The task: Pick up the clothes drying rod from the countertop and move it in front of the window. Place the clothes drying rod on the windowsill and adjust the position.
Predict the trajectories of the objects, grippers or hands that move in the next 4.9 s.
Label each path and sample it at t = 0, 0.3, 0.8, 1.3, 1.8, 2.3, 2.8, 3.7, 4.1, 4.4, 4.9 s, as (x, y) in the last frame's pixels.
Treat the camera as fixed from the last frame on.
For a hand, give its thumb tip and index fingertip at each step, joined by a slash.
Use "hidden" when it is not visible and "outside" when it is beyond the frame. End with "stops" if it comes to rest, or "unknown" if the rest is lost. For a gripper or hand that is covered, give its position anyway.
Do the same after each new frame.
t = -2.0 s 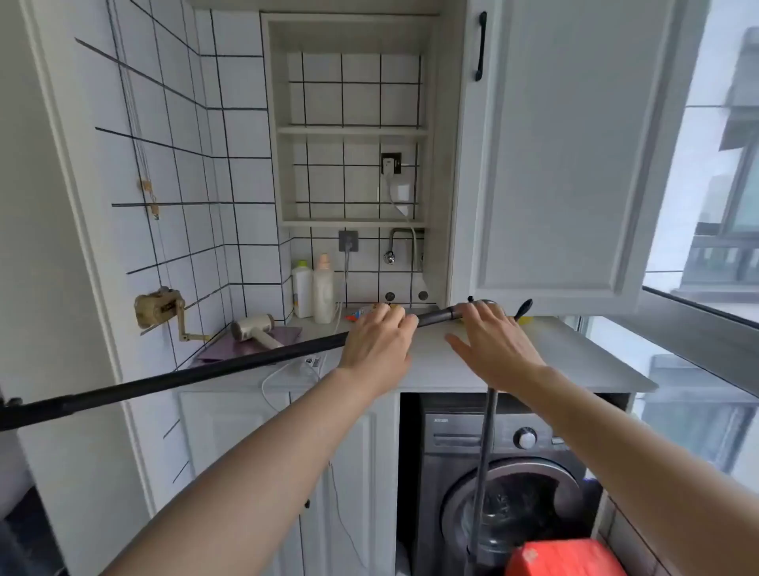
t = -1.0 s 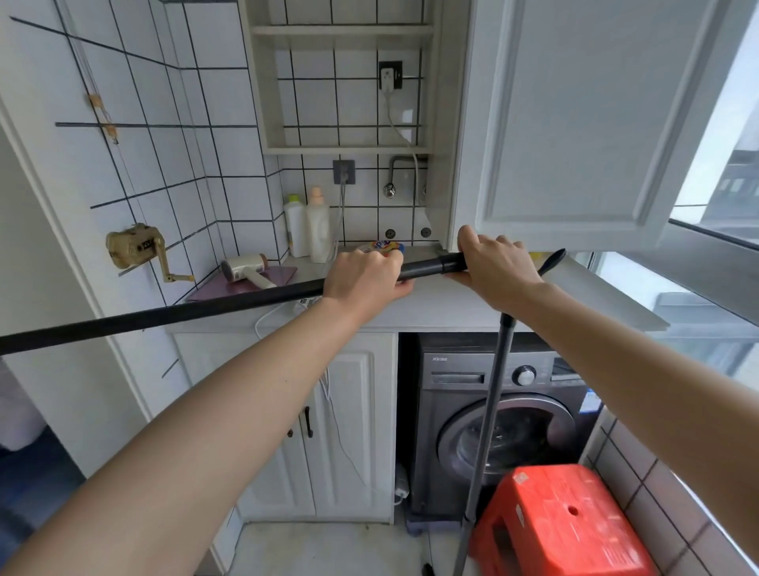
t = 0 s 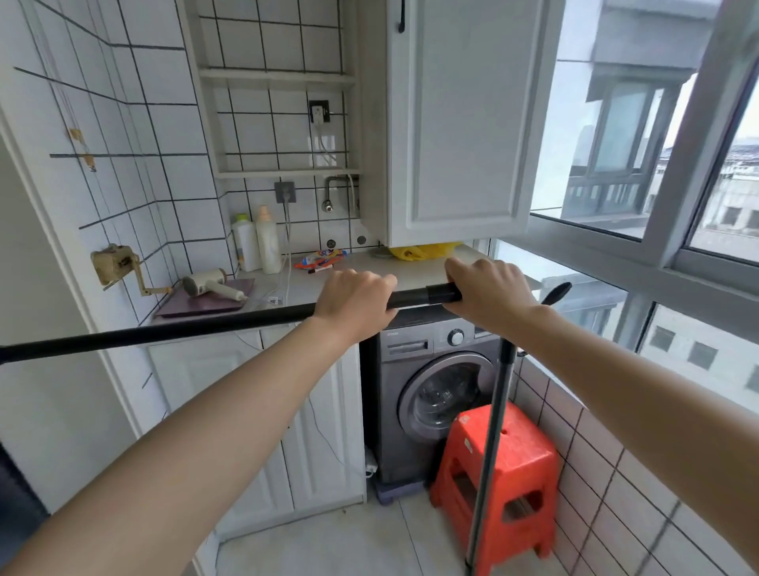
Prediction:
black metal clothes drying rack: (237, 322) (257, 339) (351, 398) (501, 457) (748, 553) hidden hidden hidden hidden hidden hidden
left hand: (395, 302)/(377, 299) (431, 322)/(413, 325) (549, 373)/(538, 371) outside/(752, 468) outside unknown
right hand: (447, 296)/(462, 281) (485, 320)/(491, 287) (623, 380)/(638, 358) outside unknown

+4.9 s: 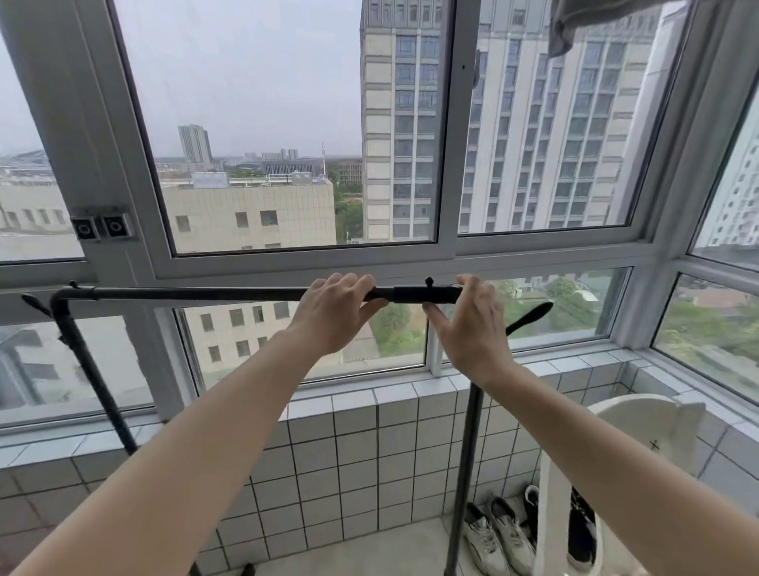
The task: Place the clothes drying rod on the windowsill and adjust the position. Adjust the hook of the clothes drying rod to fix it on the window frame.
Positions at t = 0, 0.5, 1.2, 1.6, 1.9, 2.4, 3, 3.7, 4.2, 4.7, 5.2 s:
black metal clothes drying rack: (261, 293) (276, 281) (314, 267) (315, 266) (307, 270) (301, 271) (235, 286) (206, 288) (196, 287) (213, 266) (221, 262)
left hand: (383, 299)/(365, 295) (382, 281)/(364, 280) (393, 250)/(376, 255) (398, 249)/(386, 248) (385, 254)/(380, 247) (311, 276)/(308, 263) (55, 396)/(63, 372) outside outside (49, 314)/(23, 314) (70, 305)/(49, 304)
right hand: (425, 303)/(458, 282) (425, 273)/(437, 271) (420, 242)/(424, 239) (423, 242)/(428, 238) (423, 243)/(426, 238) (388, 254)/(382, 229) (134, 355)/(125, 323) outside/(11, 323) (25, 334)/(38, 316) (68, 291)/(81, 281) (86, 283)/(97, 276)

